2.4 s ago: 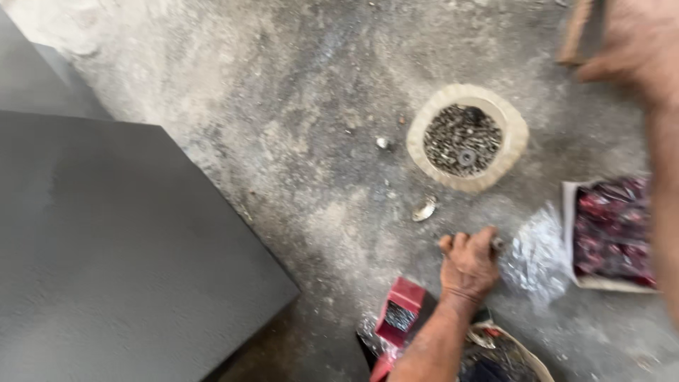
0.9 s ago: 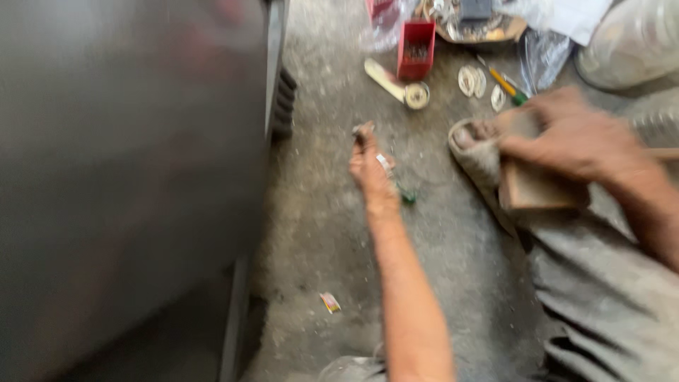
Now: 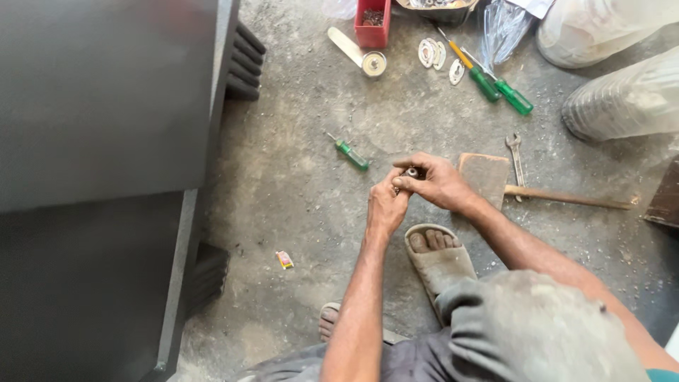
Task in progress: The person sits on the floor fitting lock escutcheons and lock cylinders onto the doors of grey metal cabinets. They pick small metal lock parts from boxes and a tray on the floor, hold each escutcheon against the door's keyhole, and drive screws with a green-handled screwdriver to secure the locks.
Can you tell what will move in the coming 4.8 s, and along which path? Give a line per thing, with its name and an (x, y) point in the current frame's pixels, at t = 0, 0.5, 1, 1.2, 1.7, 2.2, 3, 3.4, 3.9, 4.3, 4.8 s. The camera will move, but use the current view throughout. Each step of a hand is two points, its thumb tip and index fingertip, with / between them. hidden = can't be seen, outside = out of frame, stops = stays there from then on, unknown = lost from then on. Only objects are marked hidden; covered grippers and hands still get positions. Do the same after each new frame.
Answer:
small dark metal cylinder: (412, 172) (429, 123) (430, 124) (430, 124) (430, 124) (430, 124) (430, 124) hidden hidden hidden hidden
oval metal lock escutcheon: (396, 190) (398, 183) (422, 172) (423, 171) (431, 154) (439, 143) (423, 141) (424, 138) (422, 141) stops
short green-handled screwdriver: (349, 153) (349, 153) (349, 153) (349, 153) (349, 153) (347, 151) (359, 118) (402, 117) (424, 112) stops
left hand: (413, 179)/(409, 165) (385, 160)/(394, 166) (413, 148)/(421, 153) (412, 150)/(421, 151) (412, 164)/(414, 147) (365, 156)/(340, 154) (350, 133)/(339, 122) (395, 136)/(382, 119) (413, 132)/(409, 116) stops
right hand: (399, 182)/(397, 166) (419, 136)/(428, 116) (433, 168)/(428, 161) (426, 174)/(423, 159) (438, 157)/(435, 150) (445, 148)/(443, 137) (429, 146)/(427, 140) (431, 143)/(429, 137) (427, 144)/(426, 139) stops

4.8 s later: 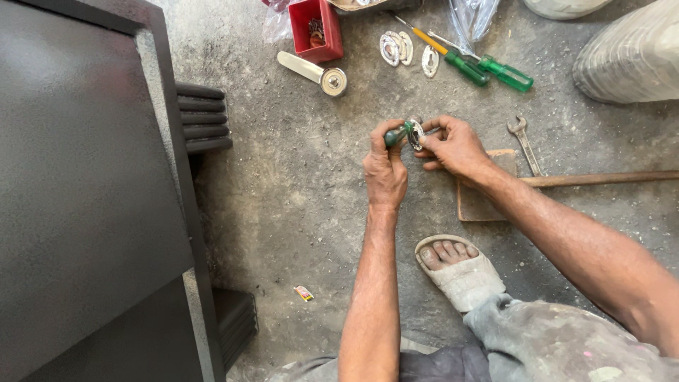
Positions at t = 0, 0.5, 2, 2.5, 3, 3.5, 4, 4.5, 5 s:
short green-handled screwdriver: (398, 134) (397, 135) (401, 132) (399, 126) (399, 126) (401, 122) (405, 119) (395, 121) (394, 124)
left hand: (398, 139)/(394, 121) (397, 142)/(394, 123) (399, 138)/(400, 119) (397, 132)/(398, 112) (400, 132)/(397, 115) (398, 130)/(403, 108) (400, 128)/(401, 105) (397, 128)/(397, 111) (396, 129)/(391, 112)

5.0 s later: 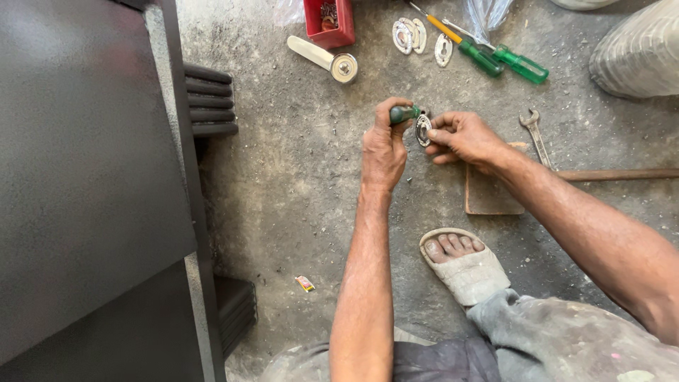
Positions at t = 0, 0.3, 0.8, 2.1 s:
left hand: (406, 119)/(402, 101) (408, 121)/(405, 103) (408, 123)/(408, 105) (406, 124)/(416, 99)

